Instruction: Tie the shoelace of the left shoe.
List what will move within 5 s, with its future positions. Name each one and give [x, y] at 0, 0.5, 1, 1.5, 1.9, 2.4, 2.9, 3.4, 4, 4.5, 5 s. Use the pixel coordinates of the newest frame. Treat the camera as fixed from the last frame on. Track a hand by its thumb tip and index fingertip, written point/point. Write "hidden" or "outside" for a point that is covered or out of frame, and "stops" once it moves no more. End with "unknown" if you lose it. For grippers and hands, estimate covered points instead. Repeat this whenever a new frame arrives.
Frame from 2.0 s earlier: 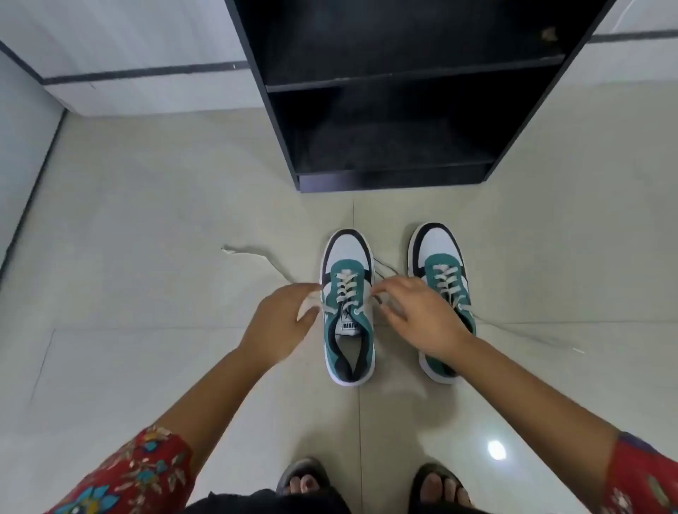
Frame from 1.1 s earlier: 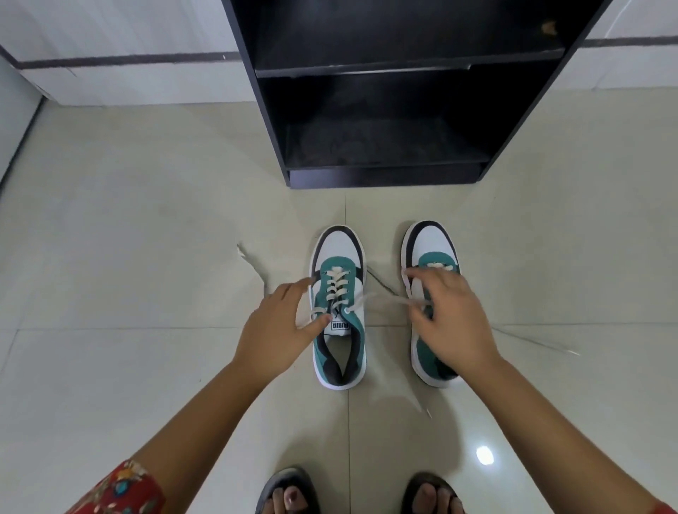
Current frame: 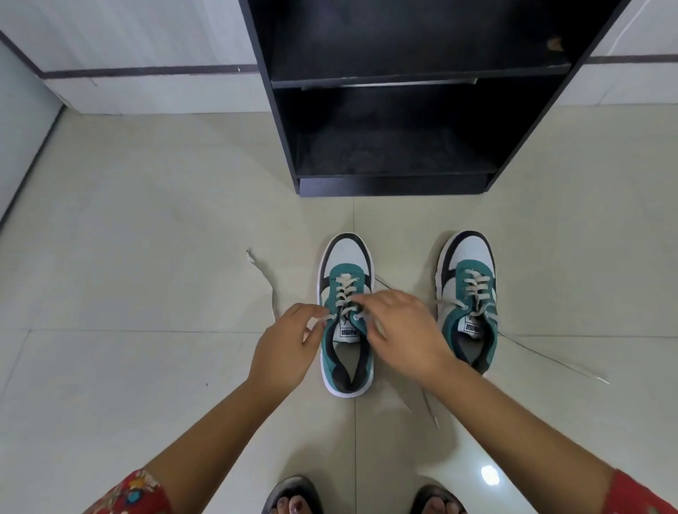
left hand: [324, 317]/[330, 309] [298, 304]/[301, 309] [295, 315]/[295, 322] [327, 306]/[339, 308] [322, 272]/[343, 275] [314, 281]/[314, 293] [343, 285]/[356, 275] [325, 284]/[313, 309] [322, 302]/[320, 308] [278, 331]/[267, 322] [316, 308]/[317, 308]
right hand: [370, 323]/[354, 296] [381, 314]/[391, 319] [391, 315]/[398, 319] [363, 312]/[358, 311] [363, 277]/[343, 279] [374, 276]/[378, 269] [352, 305]/[341, 303] [350, 324]/[338, 305] [366, 297]/[372, 311] [414, 330]/[428, 328] [376, 315]/[380, 315]

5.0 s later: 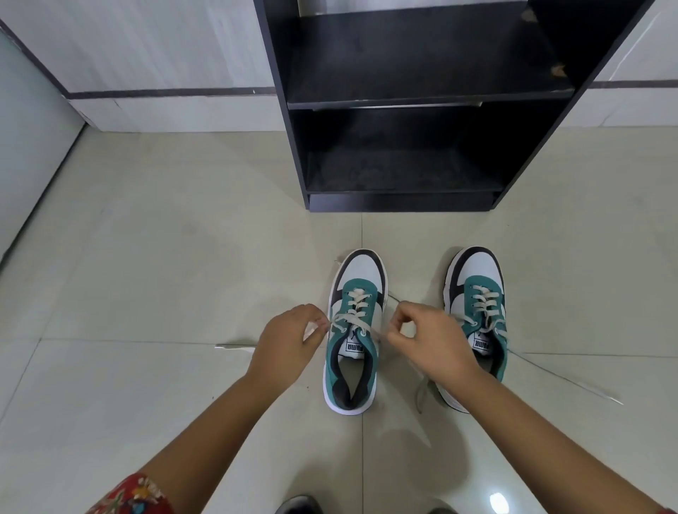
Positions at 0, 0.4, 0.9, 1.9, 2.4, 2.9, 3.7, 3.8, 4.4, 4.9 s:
left hand: [325, 322]/[326, 321] [320, 323]/[321, 325] [320, 326]/[324, 339] [302, 309]/[310, 326] [349, 323]/[357, 312] [347, 313]/[348, 317] [349, 320]/[335, 319] [346, 324]/[332, 321] [318, 318]/[317, 326] [309, 323]/[302, 331]
right hand: [385, 329]/[389, 329] [397, 330]/[404, 333] [373, 334]/[386, 349] [386, 321]/[387, 346] [369, 320]/[372, 310] [361, 312]/[361, 318] [360, 314]/[365, 342] [348, 335]/[358, 353] [385, 339]/[377, 351] [402, 347]/[403, 358]

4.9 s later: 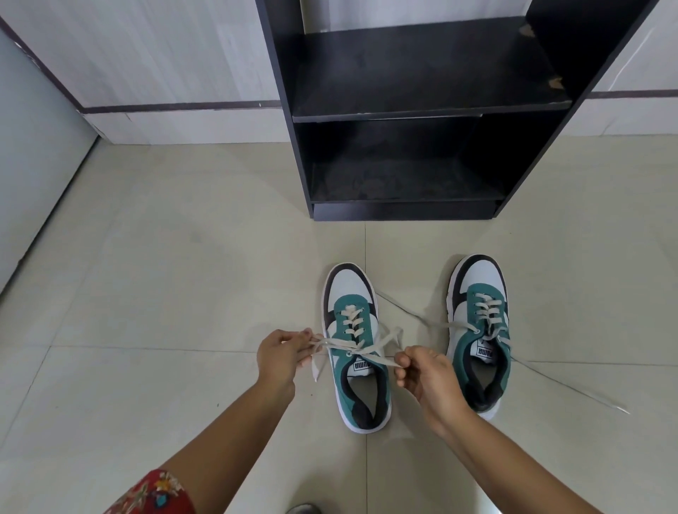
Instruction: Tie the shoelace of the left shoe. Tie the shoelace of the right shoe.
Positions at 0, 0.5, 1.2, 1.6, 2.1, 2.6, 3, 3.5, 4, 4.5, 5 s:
teal and white sneaker: [356, 348] [343, 344] [294, 326] stops
teal and white sneaker: [478, 336] [478, 336] [478, 336] [475, 337] [417, 343] [418, 343] [415, 342] [415, 342] [414, 342] [418, 341] [420, 341]
left hand: [313, 331]/[306, 338] [343, 368]/[329, 327] [324, 345]/[326, 308] [382, 356]/[394, 351] [395, 346]/[406, 324] [402, 334]/[404, 332] [355, 326]/[354, 332] [357, 331]/[354, 317] [396, 322]/[394, 324] [414, 310]/[432, 308] [408, 298]/[401, 307]
right hand: [405, 354]/[406, 365] [352, 384]/[361, 343] [449, 354]/[435, 346] [489, 367]/[502, 331] [437, 350]/[437, 336] [438, 342]/[438, 342] [469, 356]/[477, 360] [462, 354]/[465, 351] [429, 334]/[427, 343] [430, 325]/[416, 326] [423, 343]/[420, 339]

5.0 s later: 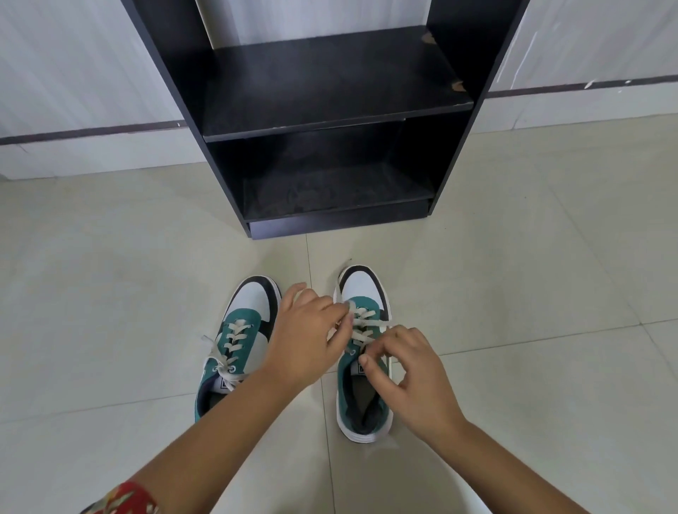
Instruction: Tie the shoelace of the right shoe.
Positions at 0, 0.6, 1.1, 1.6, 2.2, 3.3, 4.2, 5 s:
left hand: [346, 310]/[342, 320] [342, 319]/[327, 343] [297, 357]/[307, 337] [325, 349]/[324, 350] [343, 355]/[341, 355] [336, 332]/[349, 351] [364, 342]/[361, 345] [356, 345]/[350, 344]
right hand: [364, 356]/[361, 352] [385, 332]/[383, 352] [427, 372]/[436, 369] [407, 344]/[411, 348] [381, 349]/[384, 349] [382, 336]/[373, 354] [370, 342]/[367, 345] [375, 325]/[370, 346]

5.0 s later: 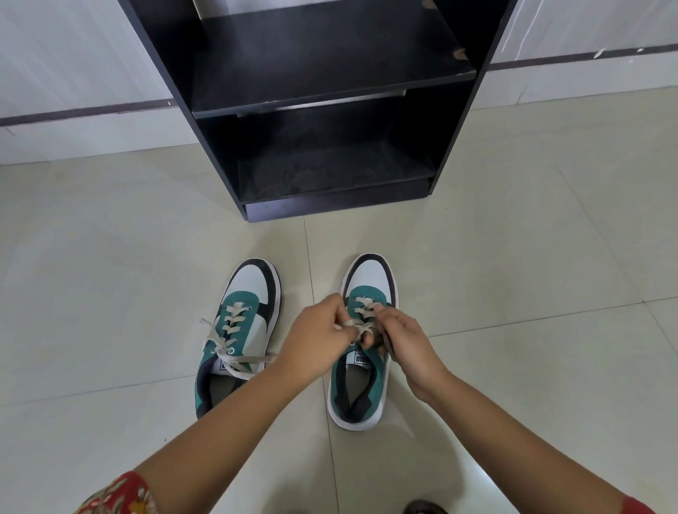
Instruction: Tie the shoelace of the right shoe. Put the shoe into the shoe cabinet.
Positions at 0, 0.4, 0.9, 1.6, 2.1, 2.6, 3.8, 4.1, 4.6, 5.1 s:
teal and white sneaker: [236, 339] [236, 339] [236, 339] [236, 339] [236, 339] [236, 339] [239, 347] [271, 346] [168, 183] hidden
teal and white sneaker: [362, 341] [367, 342] [364, 343] [364, 343] [359, 337] [357, 338] [353, 338] [347, 337] [345, 185] hidden
left hand: [355, 326]/[348, 325] [356, 336]/[347, 331] [340, 319]/[340, 325] [321, 317]/[313, 329] [314, 312]/[318, 328] [321, 327]/[324, 332] [257, 423]/[243, 412] [285, 413]/[269, 412] [173, 360]/[68, 369] unknown
right hand: [374, 306]/[369, 327] [358, 337]/[358, 356] [401, 350]/[399, 356] [411, 337]/[426, 352] [426, 336]/[437, 342] [392, 345]/[406, 346] [347, 411]/[358, 381] [352, 396]/[366, 379] [412, 385]/[459, 352] unknown

